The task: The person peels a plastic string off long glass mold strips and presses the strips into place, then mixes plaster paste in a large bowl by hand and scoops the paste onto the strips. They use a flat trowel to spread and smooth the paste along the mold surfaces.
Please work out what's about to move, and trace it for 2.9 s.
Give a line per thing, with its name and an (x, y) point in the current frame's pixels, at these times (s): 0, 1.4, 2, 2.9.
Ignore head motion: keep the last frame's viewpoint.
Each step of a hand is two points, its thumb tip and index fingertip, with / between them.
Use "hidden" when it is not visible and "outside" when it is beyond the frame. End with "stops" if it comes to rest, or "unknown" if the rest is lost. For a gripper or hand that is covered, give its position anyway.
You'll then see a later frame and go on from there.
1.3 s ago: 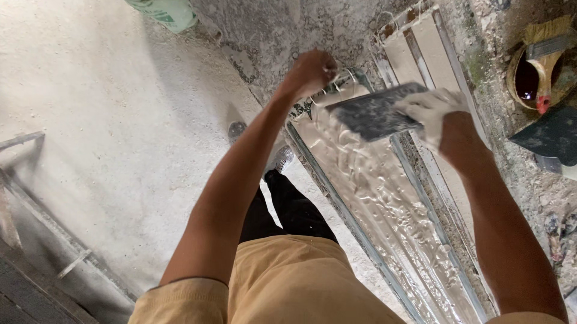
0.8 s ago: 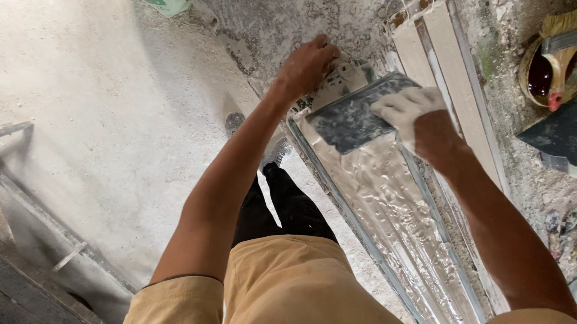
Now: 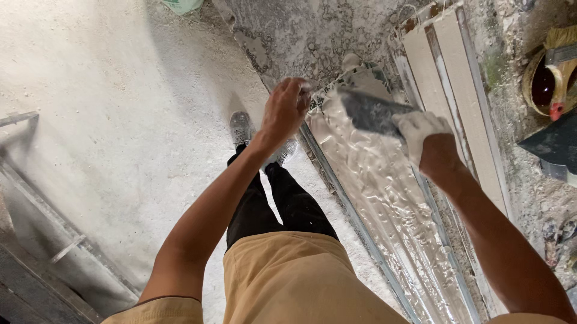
flat dark rectangular trowel: (377, 113) (356, 135) (358, 122) (371, 111)
left hand: (307, 96)/(309, 85) (316, 85)/(324, 80) (317, 79)/(325, 74) (383, 149)/(383, 102)
right hand: (403, 136)/(397, 118) (365, 136)/(364, 130) (376, 128)/(365, 121) (395, 118)/(406, 100)

